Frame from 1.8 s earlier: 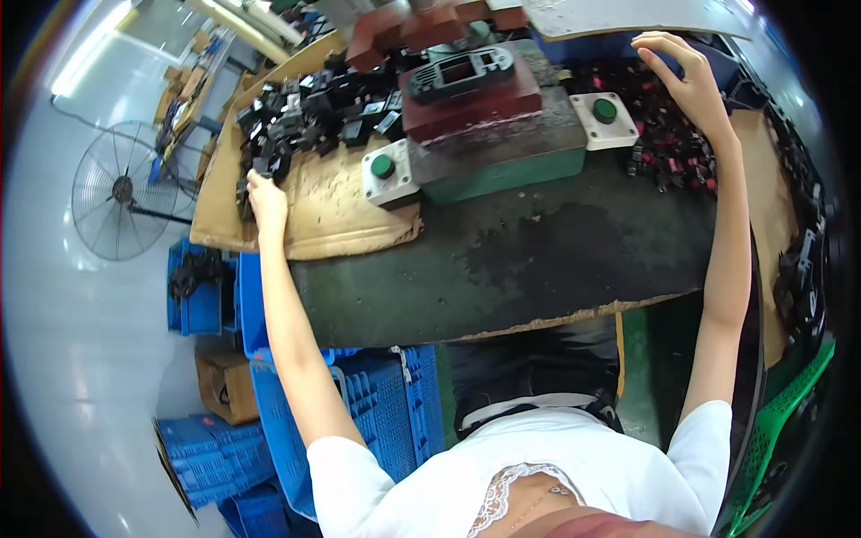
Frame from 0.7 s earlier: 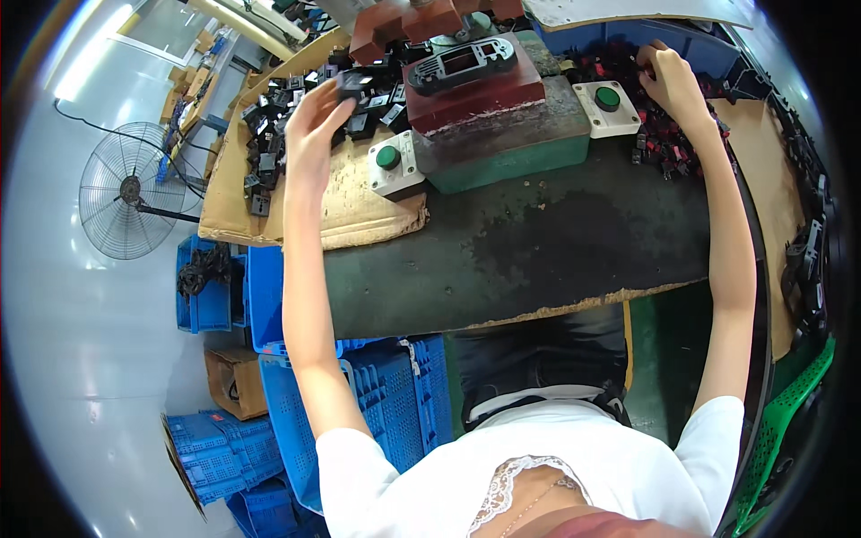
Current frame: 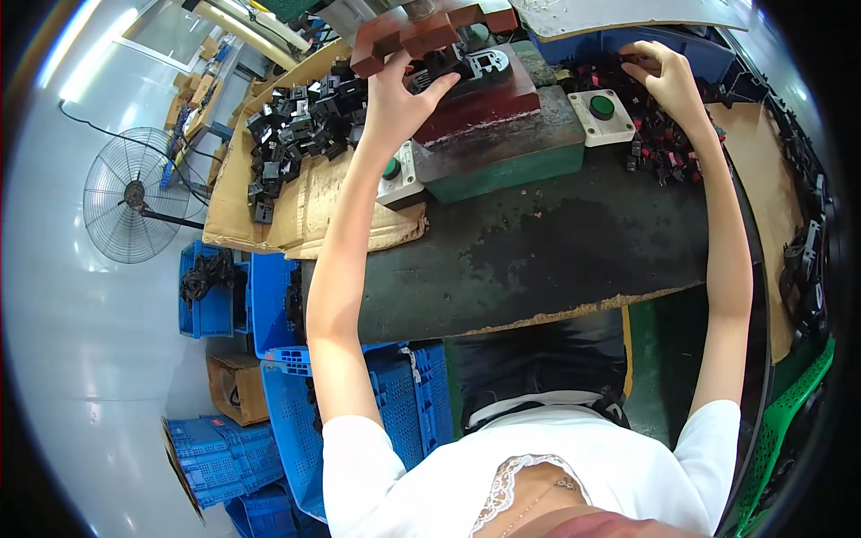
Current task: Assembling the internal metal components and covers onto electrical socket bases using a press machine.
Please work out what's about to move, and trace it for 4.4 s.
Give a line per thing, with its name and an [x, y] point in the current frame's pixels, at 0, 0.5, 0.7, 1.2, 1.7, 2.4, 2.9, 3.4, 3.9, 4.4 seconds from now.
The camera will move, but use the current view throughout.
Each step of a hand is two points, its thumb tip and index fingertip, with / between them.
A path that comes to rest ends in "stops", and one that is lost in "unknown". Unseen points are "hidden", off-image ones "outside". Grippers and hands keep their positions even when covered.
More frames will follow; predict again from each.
black oval socket cover: [464, 71] [464, 71] [464, 71] [464, 71] [464, 71] [464, 71] [464, 71] [464, 71] [444, 100] [435, 175]
black square socket module: [436, 63] [453, 61] [454, 62] [460, 65] [459, 71] [459, 71] [459, 71] [459, 71] [440, 99] [433, 175]
small red rocker switch: [628, 59] [614, 51] [592, 50] [479, 59] [485, 61] [485, 62] [485, 62] [485, 62] [471, 84] [466, 167]
left hand: [456, 78]/[435, 53] [460, 85]/[452, 60] [460, 84]/[454, 59] [457, 86]/[457, 63] [404, 152]/[395, 131] [398, 173]/[395, 159] [406, 169]/[398, 164] [443, 109]/[420, 76] [447, 128]/[423, 80] [427, 202]/[410, 150]
right hand: [630, 65]/[623, 48] [619, 56]/[615, 38] [597, 63]/[595, 45] [491, 62]/[486, 48] [499, 57]/[487, 48] [611, 117]/[620, 109] [611, 119]/[623, 115] [610, 120]/[617, 117] [734, 82]/[734, 77] [773, 142]/[791, 129]

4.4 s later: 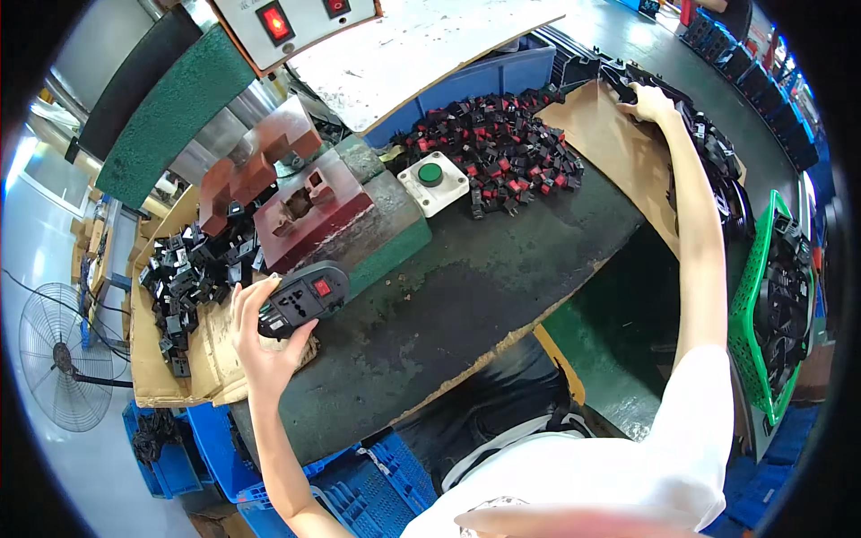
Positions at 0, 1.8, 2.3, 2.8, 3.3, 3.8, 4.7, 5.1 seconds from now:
black oval socket cover: [301, 300] [264, 332] [249, 374] [222, 434] hidden hidden hidden hidden
black oval socket cover: [619, 89] [654, 83] [656, 83] [429, 138] [291, 203] [294, 200] [304, 193] [304, 193]
black square socket module: [299, 301] [259, 339] [245, 378] [220, 440] hidden hidden hidden hidden
black square socket module: hidden hidden hidden hidden hidden hidden [208, 242] [229, 230]
small red rocker switch: [321, 286] [263, 317] [242, 359] [211, 420] hidden hidden hidden hidden
left hand: [308, 322]/[275, 283] [290, 348]/[239, 328] [283, 378]/[227, 366] [248, 433]/[205, 436] [199, 373]/[188, 367] [254, 268]/[233, 268] [208, 249]/[206, 249] [237, 232]/[221, 207]
right hand: [619, 105]/[634, 80] [646, 88]/[645, 84] [660, 83]/[662, 77] [446, 145]/[413, 133] [311, 218]/[271, 217] [306, 208]/[272, 208] [474, 88]/[472, 82] [440, 132]/[426, 124]

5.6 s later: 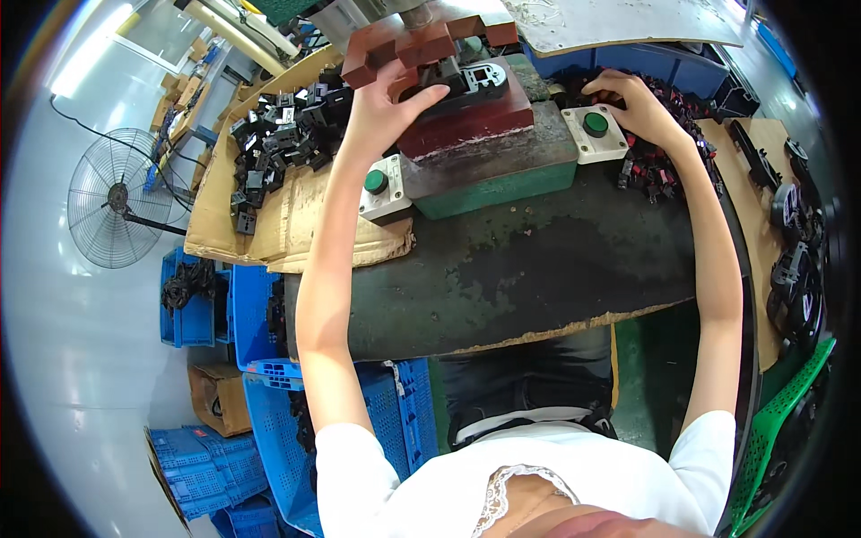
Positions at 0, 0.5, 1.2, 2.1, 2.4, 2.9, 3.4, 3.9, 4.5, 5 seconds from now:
black square socket module: [437, 77] [450, 82] [449, 83] [449, 83] [449, 83] [449, 83] [449, 83] [449, 83] [449, 83] [456, 81]
small red rocker switch: hidden hidden [602, 91] [480, 59] [479, 62] [476, 68] stops
left hand: [440, 88]/[428, 64] [448, 101]/[439, 83] [379, 169]/[372, 139] [387, 191]/[381, 174] [387, 189]/[384, 178] [386, 189]/[382, 178] [387, 189]/[382, 178] [383, 185]/[366, 167] [381, 174]/[374, 169] [446, 110]/[428, 76]
right hand: [602, 106]/[588, 93] [595, 103]/[586, 90] [610, 100]/[599, 81] [496, 65]/[485, 54] [492, 68]/[487, 57] [493, 70]/[485, 60] [505, 60]/[495, 51] [608, 129]/[605, 112] [605, 136]/[604, 117] [752, 125]/[747, 114]

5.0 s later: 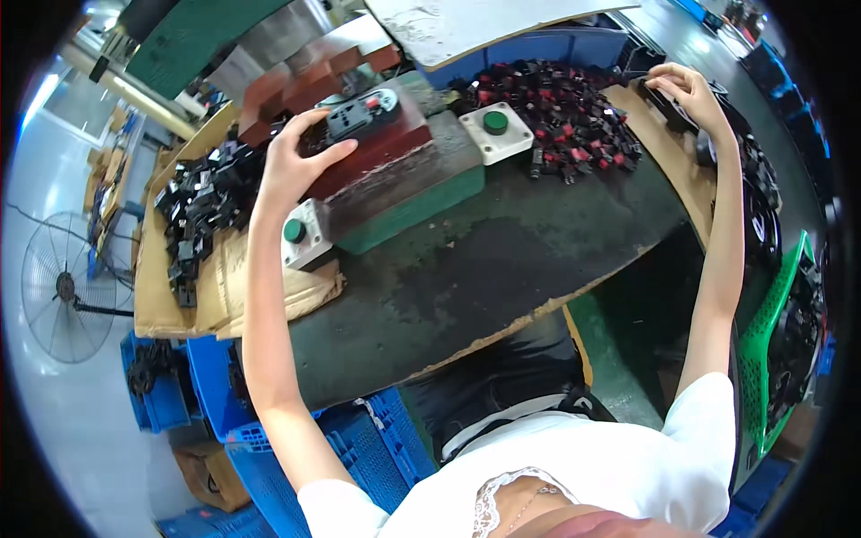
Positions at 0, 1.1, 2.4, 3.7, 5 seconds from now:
black oval socket cover: [358, 117] [275, 262] hidden hidden hidden
black oval socket cover: [663, 97] [440, 93] [351, 125] stops
black square socket module: [354, 116] [270, 265] hidden hidden hidden
black square socket module: hidden hidden hidden [257, 151] [351, 116]
small red rocker switch: [373, 104] [285, 244] hidden hidden hidden
left hand: [350, 146]/[329, 116] [307, 285]/[257, 243] [256, 201]/[232, 185] [267, 151]/[258, 146] [353, 141]/[345, 116]
right hand: [657, 80]/[650, 71] [459, 122]/[493, 77] [537, 57]/[528, 61] [562, 92]/[542, 83] [383, 104]/[378, 95]

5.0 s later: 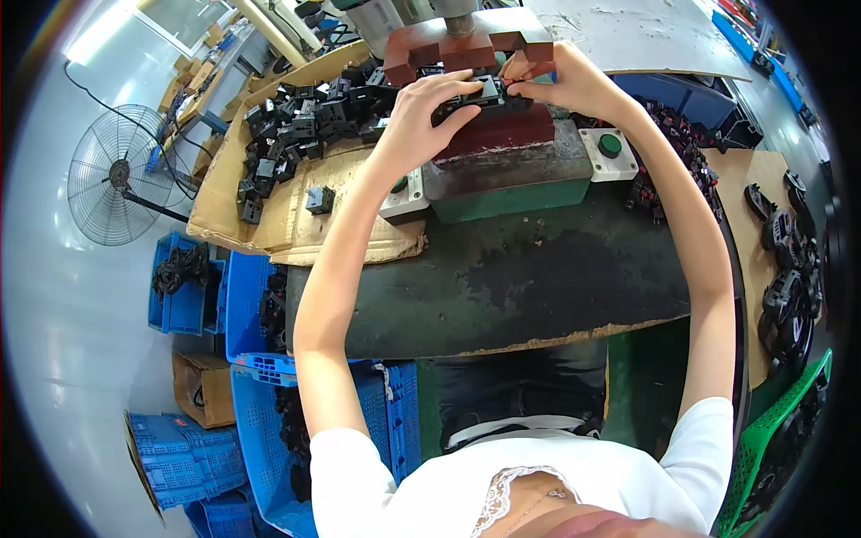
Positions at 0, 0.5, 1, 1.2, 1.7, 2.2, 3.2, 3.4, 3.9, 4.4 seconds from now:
black oval socket cover: [482, 98] [482, 98] [482, 98] [482, 98] [482, 98] [464, 83] [319, 212] [321, 230] [296, 249] [285, 261]
black oval socket cover: hidden hidden hidden hidden hidden hidden hidden hidden [761, 166] [763, 184]
black square socket module: [484, 90] [481, 92] [481, 92] [481, 92] [481, 92] [462, 81] [317, 212] [319, 229] [295, 249] [283, 261]
small red rocker switch: [509, 87] [510, 85] [510, 85] [510, 85] [510, 85] [462, 111] [339, 196] [339, 207] [310, 229] [298, 236]
left hand: [479, 114]/[477, 88] [408, 187]/[406, 177] [405, 184]/[403, 178] [404, 177]/[401, 174] [415, 164]/[405, 166] [464, 102]/[429, 70] [336, 230]/[297, 194] [342, 252]/[301, 212] [319, 265]/[276, 231] [305, 279]/[264, 249]
right hand: [515, 90]/[511, 80] [625, 150]/[623, 141] [614, 150]/[620, 142] [613, 152]/[621, 145] [759, 191]/[762, 161] [757, 212]/[762, 194] [762, 175]/[770, 175] [741, 164]/[752, 163] [768, 163]/[776, 161] [789, 192]/[799, 193]

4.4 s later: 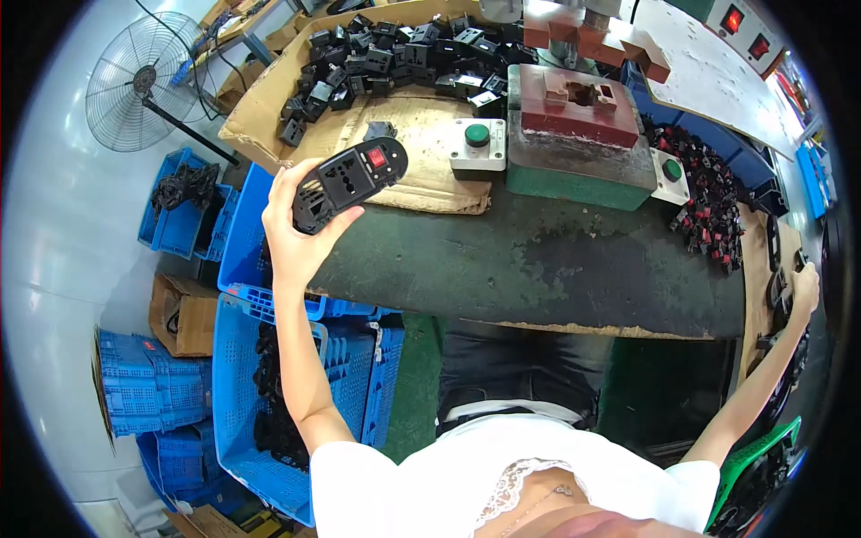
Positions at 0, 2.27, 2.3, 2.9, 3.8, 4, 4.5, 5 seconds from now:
black oval socket cover: [802, 262] [580, 90] stops
black square socket module: [379, 132] [498, 83] [499, 79] [579, 76] [586, 85] stops
small red rocker switch: hidden hidden hidden [696, 138] [609, 88] stops
left hand: [356, 209]/[320, 165] [499, 105]/[485, 59] [502, 103]/[489, 56] [574, 93]/[572, 62] [508, 87]/[509, 85] [483, 136]/[482, 132] [465, 148]/[473, 133] [467, 146]/[473, 140]
right hand: [797, 269]/[805, 273] [686, 150]/[687, 137] [686, 148]/[688, 137] [692, 142]/[689, 128] [603, 90]/[600, 78] [606, 90]/[601, 75] [674, 181]/[672, 156] [676, 178]/[677, 155]

